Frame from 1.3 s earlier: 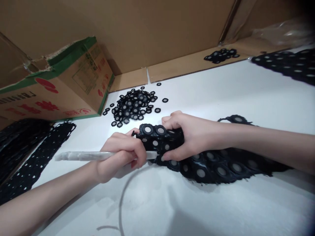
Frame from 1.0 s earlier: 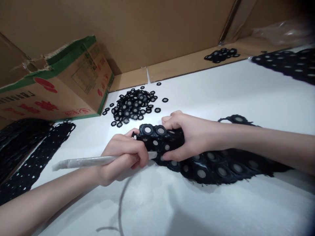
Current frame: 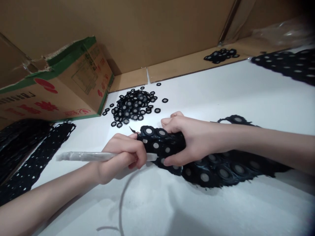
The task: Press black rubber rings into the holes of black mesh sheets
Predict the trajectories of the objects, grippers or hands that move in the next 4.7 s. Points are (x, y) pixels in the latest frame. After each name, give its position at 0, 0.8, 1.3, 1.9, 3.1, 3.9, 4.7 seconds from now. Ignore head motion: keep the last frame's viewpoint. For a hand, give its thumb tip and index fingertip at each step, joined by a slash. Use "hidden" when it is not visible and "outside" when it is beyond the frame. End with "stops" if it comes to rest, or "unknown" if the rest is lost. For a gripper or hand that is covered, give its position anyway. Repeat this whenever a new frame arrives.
white pen-shaped tool: (106, 157) (111, 158) (109, 148) (113, 142) (113, 144) (114, 146) (109, 148)
black rubber sheet of molded rings: (211, 159) (211, 160) (211, 160) (210, 158) (204, 155) stops
left hand: (137, 154)/(134, 172) (143, 159)/(133, 176) (133, 155)/(130, 171) (134, 150)/(133, 163) (137, 134)/(137, 148) (136, 134)/(140, 147) (138, 138)/(134, 156)
right hand: (164, 167)/(181, 143) (166, 167)/(179, 148) (163, 166)/(175, 145) (158, 141)/(166, 138) (161, 134)/(165, 135) (156, 141)/(162, 135) (157, 142)/(162, 136)

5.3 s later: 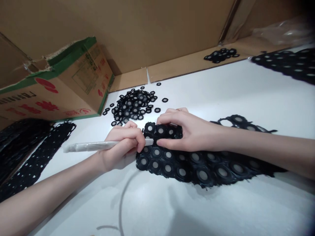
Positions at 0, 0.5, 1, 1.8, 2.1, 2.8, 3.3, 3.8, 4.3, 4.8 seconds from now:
white pen-shaped tool: (108, 146) (112, 153) (97, 153) (105, 149) (107, 144) (107, 142) (109, 148) (101, 148) (101, 148) (103, 151)
right hand: (157, 142)/(160, 134) (156, 149)/(163, 136) (156, 148)/(163, 141) (157, 148)/(164, 141) (157, 149)/(163, 142) (157, 149)/(164, 140) (156, 154)/(175, 137) (159, 149)/(173, 141) (158, 149)/(172, 141) (157, 148)/(175, 140)

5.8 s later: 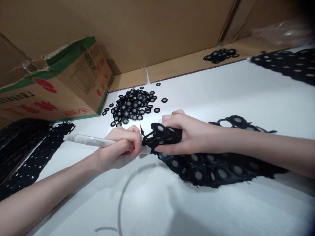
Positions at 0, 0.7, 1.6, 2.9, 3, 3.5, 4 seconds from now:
white pen-shaped tool: (106, 143) (108, 133) (102, 136) (107, 148) (107, 148) (99, 149) (102, 149)
left hand: (139, 142)/(127, 159) (126, 137)/(117, 149) (127, 135)/(128, 146) (134, 141)/(134, 156) (135, 140)/(134, 156) (130, 139)/(130, 155) (137, 145)/(132, 158)
right hand: (158, 149)/(174, 142) (165, 161)/(177, 148) (158, 139)/(158, 140) (156, 140)/(163, 143) (155, 140)/(161, 142) (155, 148)/(161, 142) (156, 147)/(164, 141)

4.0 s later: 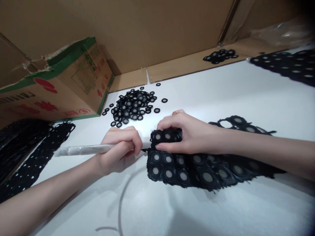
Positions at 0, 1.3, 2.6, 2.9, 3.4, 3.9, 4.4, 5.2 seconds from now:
white pen-shaped tool: (102, 149) (101, 150) (104, 145) (109, 146) (106, 152) (100, 156) (98, 158) (108, 141)
black rubber sheet of molded rings: (208, 158) (210, 158) (207, 157) (205, 157) (201, 160) (207, 162) (206, 165) (208, 169)
left hand: (137, 144)/(132, 158) (133, 144)/(130, 161) (133, 143)/(130, 159) (135, 147)/(132, 161) (133, 146)/(133, 162) (129, 152)/(127, 170) (130, 151)/(128, 170) (135, 151)/(127, 164)
right hand: (157, 146)/(164, 141) (159, 154)/(174, 144) (160, 153)/(173, 140) (159, 153)/(173, 141) (154, 162)/(174, 140) (160, 157)/(163, 150) (157, 162)/(170, 151) (157, 162)/(168, 156)

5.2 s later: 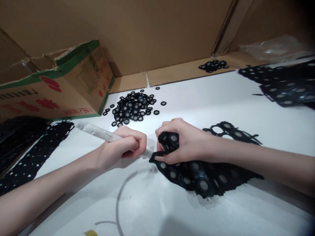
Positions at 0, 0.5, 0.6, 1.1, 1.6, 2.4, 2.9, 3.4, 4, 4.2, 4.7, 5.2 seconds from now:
white pen-shaped tool: (113, 138) (103, 132) (82, 122) (95, 140) (99, 148) hidden (39, 148) (85, 130) (82, 126) (81, 125) (78, 122) (78, 122)
black rubber sheet of molded rings: (203, 164) (205, 163) (205, 162) (202, 161) (200, 165) (133, 153) (128, 164) (116, 165) (111, 159) (113, 158) (115, 155) (114, 153)
left hand: (138, 148)/(131, 160) (124, 136)/(120, 146) (117, 119)/(119, 124) (123, 129)/(132, 135) (142, 151)/(132, 145) (64, 154)/(40, 157) unknown
right hand: (157, 159)/(168, 154) (156, 158)/(169, 151) (155, 161)/(168, 151) (150, 134)/(158, 141) (152, 129)/(157, 138) (163, 127)/(168, 123) (169, 145)/(169, 134) (150, 125)/(153, 113) (144, 115)/(144, 110) (142, 120)/(146, 121) (145, 118)/(161, 126) (144, 118)/(154, 127)

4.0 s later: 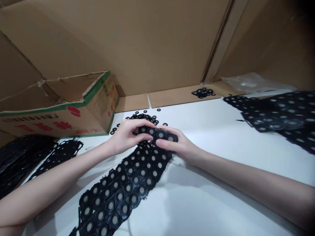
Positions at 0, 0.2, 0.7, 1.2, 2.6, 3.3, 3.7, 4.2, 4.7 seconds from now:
black rubber sheet of molded rings: (128, 182) (129, 180) (130, 177) (131, 176) (134, 177) (136, 172) stops
left hand: (153, 136)/(155, 130) (156, 137)/(160, 133) (159, 134)/(161, 138) (157, 135)/(160, 137) (160, 133)/(160, 135) (150, 119)/(148, 126) (161, 129)/(153, 132) (159, 132)/(162, 132) (158, 131)/(160, 136)
right hand: (155, 141)/(153, 135) (152, 145)/(155, 144) (154, 142)/(168, 149) (154, 143)/(162, 150) (156, 143)/(167, 150) (158, 136)/(161, 139) (161, 132)/(162, 133) (157, 139)/(159, 143) (156, 138)/(166, 147)

